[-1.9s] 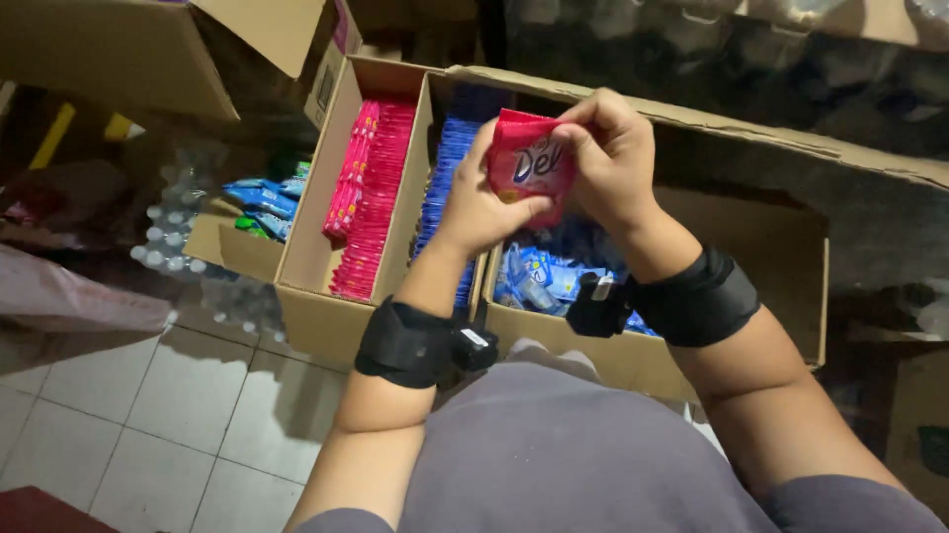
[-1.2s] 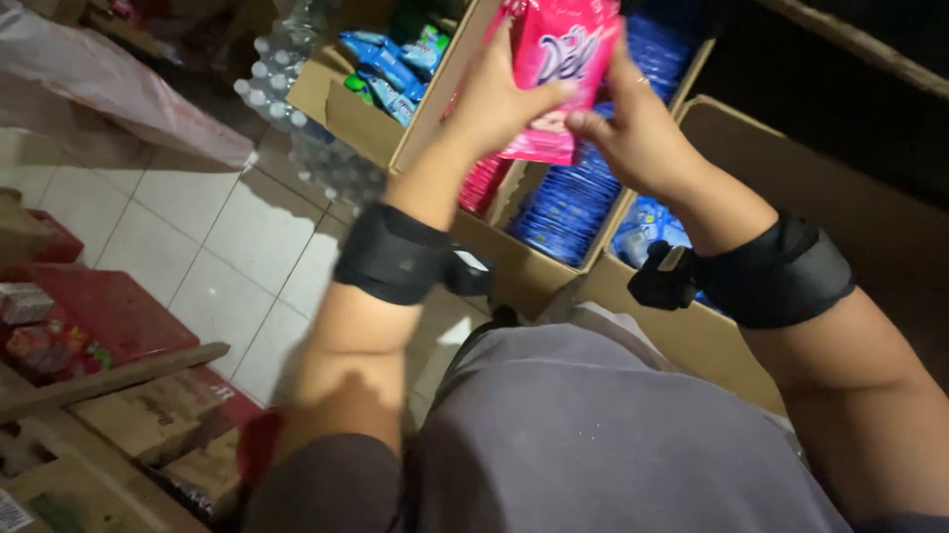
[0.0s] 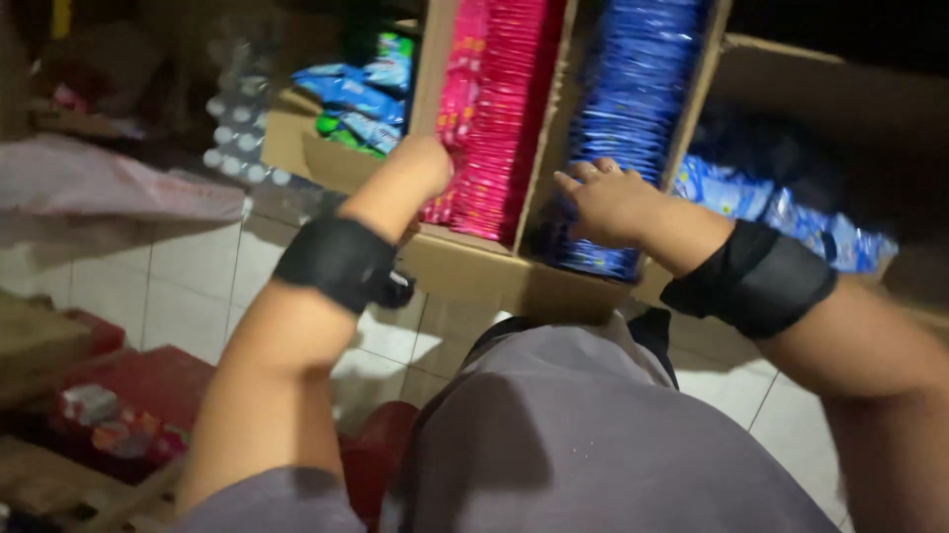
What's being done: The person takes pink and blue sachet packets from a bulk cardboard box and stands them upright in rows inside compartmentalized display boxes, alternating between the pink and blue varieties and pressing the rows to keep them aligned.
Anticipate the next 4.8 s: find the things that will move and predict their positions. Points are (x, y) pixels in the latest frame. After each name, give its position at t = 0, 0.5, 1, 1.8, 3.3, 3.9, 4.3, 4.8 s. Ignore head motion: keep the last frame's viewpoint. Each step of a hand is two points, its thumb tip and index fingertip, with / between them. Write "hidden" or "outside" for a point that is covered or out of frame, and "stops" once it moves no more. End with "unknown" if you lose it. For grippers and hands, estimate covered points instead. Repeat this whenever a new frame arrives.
folded strip of pink Del sachets: (442, 190) (454, 224) (473, 96) stops
long strip of blue Del sachets: hidden hidden hidden hidden (692, 214) (854, 139) outside outside
left hand: (441, 166)/(434, 168) (432, 271)/(415, 225) (432, 245)/(413, 206) (425, 199)/(396, 155) (574, 151)/(497, 161) (896, 113)/(875, 90) outside outside
right hand: (575, 238)/(558, 176) (495, 208)/(500, 205) (494, 200)/(462, 193) outside (718, 211)/(711, 184) (830, 150)/(822, 149) outside outside

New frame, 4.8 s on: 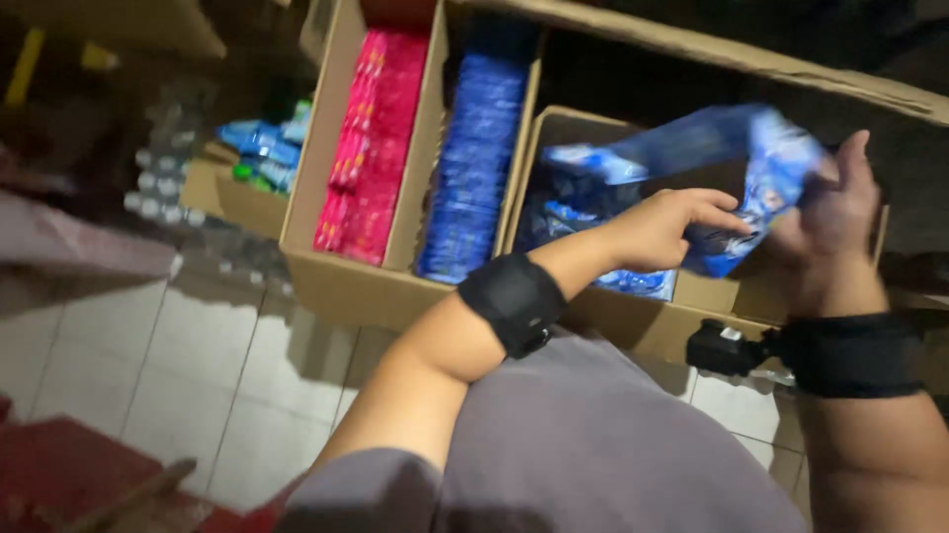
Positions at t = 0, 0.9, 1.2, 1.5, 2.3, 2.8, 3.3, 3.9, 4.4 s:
long strip of blue Del sachets: (734, 178) (751, 180) (687, 171) (635, 166) (652, 178) (648, 176) (719, 175) (654, 232) (730, 217)
left hand: (676, 243)/(745, 229) (694, 230)/(713, 217) (672, 108)/(648, 151) (657, 147)/(656, 114) (635, 189)/(649, 134) (638, 136)/(644, 127) (593, 223)/(598, 210) (639, 250)/(661, 206) (579, 225)/(589, 211)
right hand: (866, 139)/(793, 142) (839, 168)/(823, 167) (700, 221)/(694, 182) (690, 205)/(677, 157) (692, 146)/(709, 124) (684, 148)/(725, 119) outside (674, 219)/(679, 202) unknown

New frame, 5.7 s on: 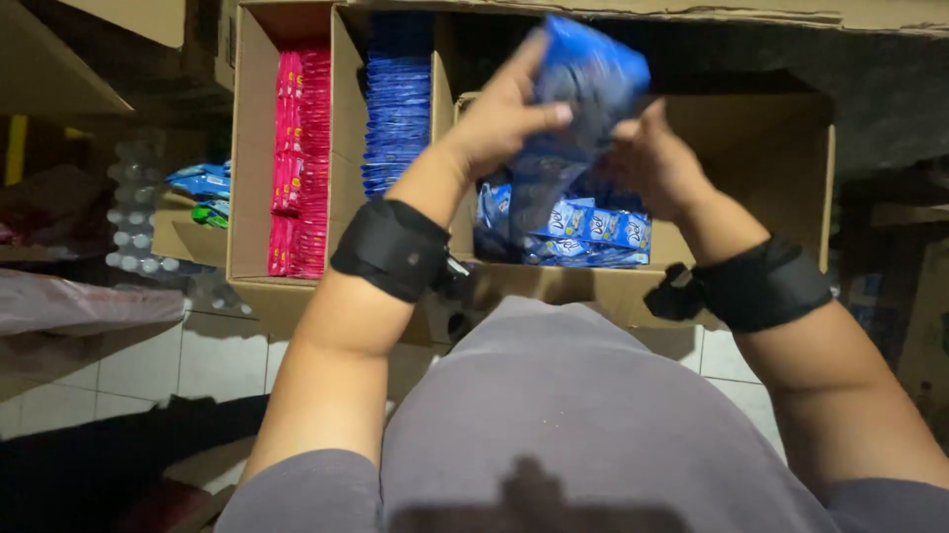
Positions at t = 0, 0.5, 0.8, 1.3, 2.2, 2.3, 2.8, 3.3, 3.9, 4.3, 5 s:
long strip of blue Del sachets: (571, 126) (559, 139) (600, 133) (573, 156) (551, 159) (548, 133) (470, 125) (524, 128) (518, 143) (508, 143) (431, 121)
left hand: (564, 105)/(569, 39) (534, 92)/(541, 39) (560, 159)/(568, 84) (556, 150)/(544, 92) (552, 151)/(553, 103) (538, 116)/(551, 106) outside/(386, 2) (490, 89)/(487, 61) (502, 93)/(496, 72) (501, 102)/(494, 54) (315, 25)/(334, 20)
right hand: (639, 110)/(593, 134) (581, 197)/(558, 149) (622, 123)/(630, 92) (612, 134)/(634, 113) (590, 120)/(600, 116) (574, 126)/(603, 75) (535, 197)/(548, 167) (572, 117)/(568, 105) (543, 82)/(548, 76) (550, 63)/outside (543, 198)/(520, 174)

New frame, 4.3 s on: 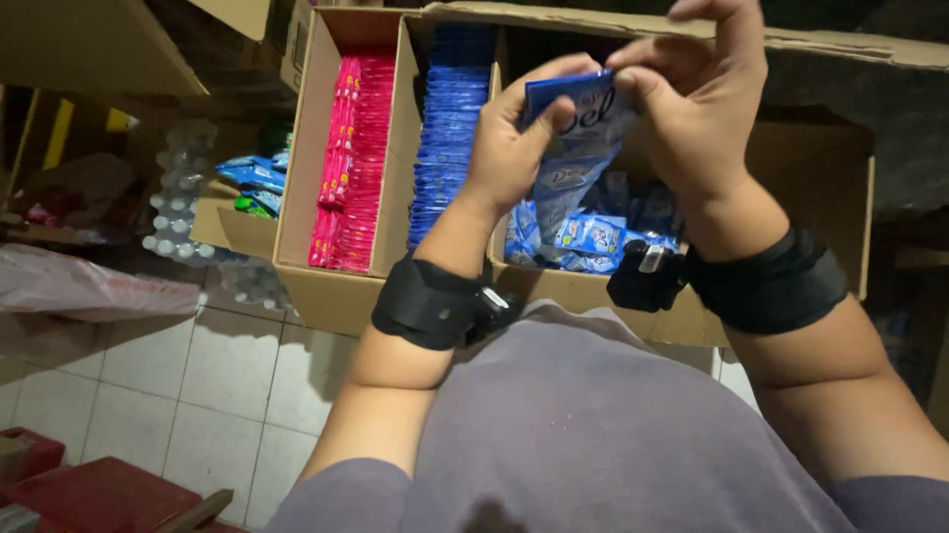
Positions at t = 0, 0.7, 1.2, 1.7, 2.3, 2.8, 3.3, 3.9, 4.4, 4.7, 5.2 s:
long strip of blue Del sachets: (575, 141) (493, 120) (594, 149) (593, 150) (498, 117) (532, 137) (587, 152) (586, 162) (490, 112) (499, 124) (559, 135)
left hand: (578, 99)/(572, 57) (393, 24)/(409, 22) (566, 112)/(577, 92) (582, 103)/(582, 85) (383, 11)/(384, 5) (481, 63)/(477, 58) (567, 104)/(578, 94) (572, 98)/(572, 88) (403, 12)/(400, 11) (408, 35)/(402, 29) (540, 92)/(536, 77)
right hand: (623, 70)/(679, 12) (595, 201)/(579, 174) (615, 121)/(626, 112) (614, 104)/(625, 96) (583, 195)/(581, 152) (604, 174)/(597, 149) (603, 124)/(612, 112) (606, 105)/(647, 65) (564, 211)/(557, 140) (584, 204)/(571, 169) (592, 137)/(602, 131)

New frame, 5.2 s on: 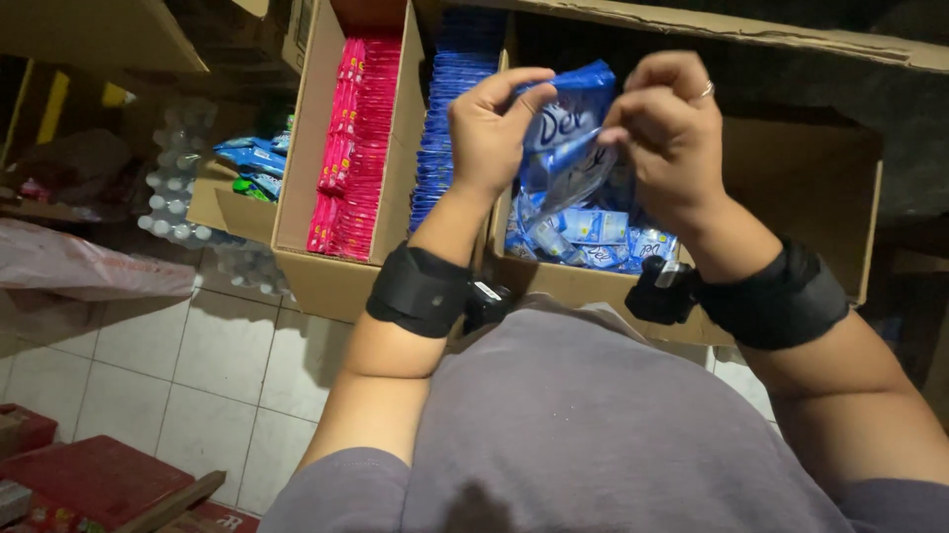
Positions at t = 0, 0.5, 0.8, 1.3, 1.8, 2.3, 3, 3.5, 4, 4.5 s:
long strip of blue Del sachets: (568, 133) (580, 143) (584, 147) (584, 149) (624, 161) (614, 136) (540, 119) (593, 169) (614, 132) (597, 95)
left hand: (549, 89)/(546, 73) (559, 88)/(557, 74) (568, 95)/(568, 83) (575, 103)/(573, 88) (617, 124)/(638, 107) (602, 72)/(604, 63) (486, 39)/(481, 30) (580, 98)/(586, 90) (619, 164)/(598, 63) (583, 107)/(603, 117)
right hand: (602, 137)/(612, 131) (620, 143)/(618, 137) (601, 186)/(597, 148) (616, 168)/(626, 150) (649, 124)/(653, 121) (656, 107)/(701, 20) (610, 202)/(603, 178) (616, 133)/(632, 110) (657, 90)/(695, 62) (614, 96)/(612, 56)

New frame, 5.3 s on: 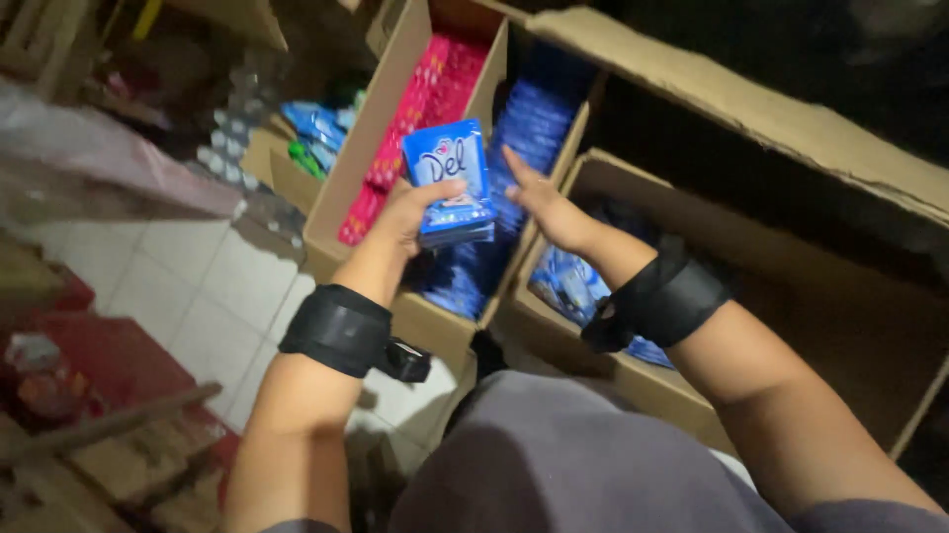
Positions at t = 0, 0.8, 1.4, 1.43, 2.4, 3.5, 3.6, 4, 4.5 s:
long strip of blue Del sachets: (451, 181) (520, 55) (500, 45) (498, 46) (508, 50) (504, 62) (506, 56) (505, 68) (505, 73)
left hand: (459, 182)/(461, 158) (519, 88)/(495, 44) (504, 81)/(477, 29) (503, 82)/(475, 32) (506, 78)/(492, 28) (518, 81)/(520, 74) (515, 75)/(520, 70) (514, 97)/(512, 97) (502, 115)/(507, 111)
right hand: (512, 188)/(505, 150) (514, 202)/(516, 155) (505, 196)/(509, 148) (504, 193)/(511, 147) (518, 159)/(548, 120) (520, 162)/(549, 122) (519, 160)/(548, 120) (513, 151)/(533, 101) (516, 153)/(536, 111)

